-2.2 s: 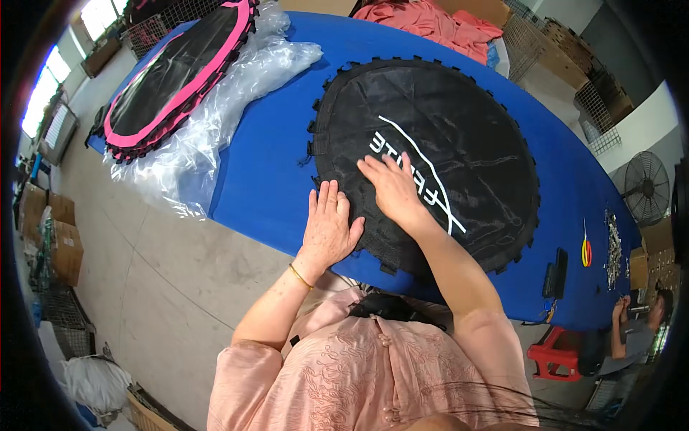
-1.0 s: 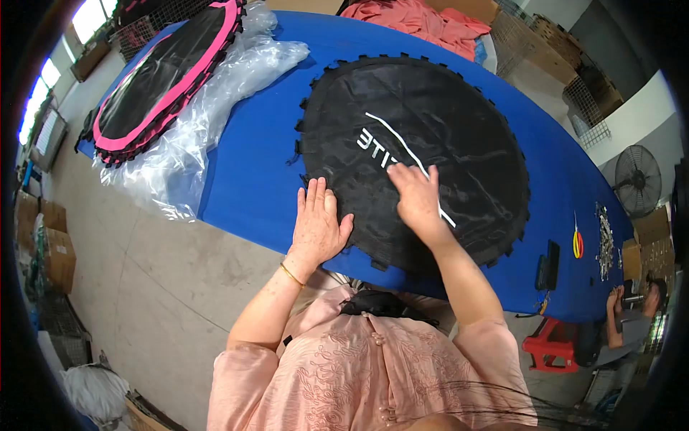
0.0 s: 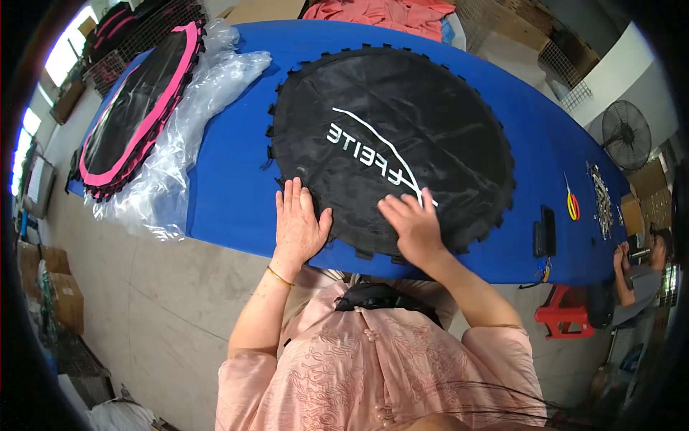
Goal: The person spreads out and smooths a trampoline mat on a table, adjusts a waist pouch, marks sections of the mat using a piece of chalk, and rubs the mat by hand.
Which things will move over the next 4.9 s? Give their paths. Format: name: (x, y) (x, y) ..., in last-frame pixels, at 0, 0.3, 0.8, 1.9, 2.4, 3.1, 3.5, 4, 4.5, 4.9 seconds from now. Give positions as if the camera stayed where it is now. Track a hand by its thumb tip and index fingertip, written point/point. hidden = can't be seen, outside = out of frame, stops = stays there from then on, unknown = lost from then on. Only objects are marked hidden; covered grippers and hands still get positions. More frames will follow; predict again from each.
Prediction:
left hand: (327, 211)/(305, 187) (323, 210)/(306, 188) (457, 388)/(494, 355) (486, 257)/(486, 260) (438, 355)/(452, 357) (317, 217)/(306, 191) (317, 218)/(307, 191) unknown
right hand: (403, 223)/(383, 201) (413, 212)/(399, 192) (405, 214)/(388, 196) (409, 215)/(392, 196) (402, 225)/(387, 208) (487, 200)/(484, 182) (455, 176)/(445, 154) (407, 158)/(397, 141) (413, 167)/(403, 150) (420, 148)/(414, 132)

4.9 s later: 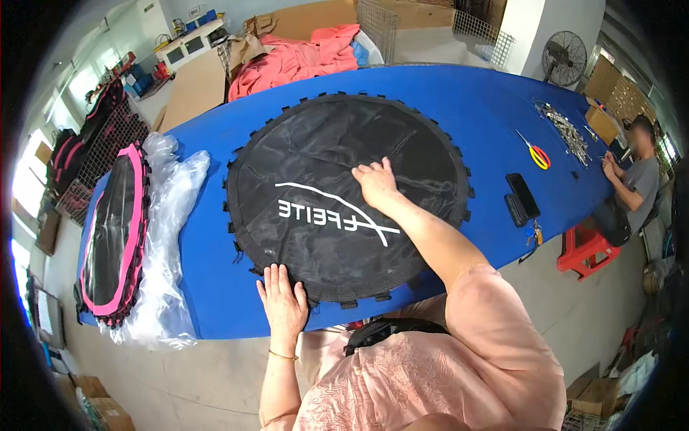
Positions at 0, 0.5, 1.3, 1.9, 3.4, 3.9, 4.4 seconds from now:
right hand: (365, 182)/(355, 170) (304, 245)/(288, 234) (285, 250)/(265, 241) (292, 259)/(275, 250) (299, 270)/(284, 257) (324, 245)/(305, 235) (290, 237)/(273, 231)

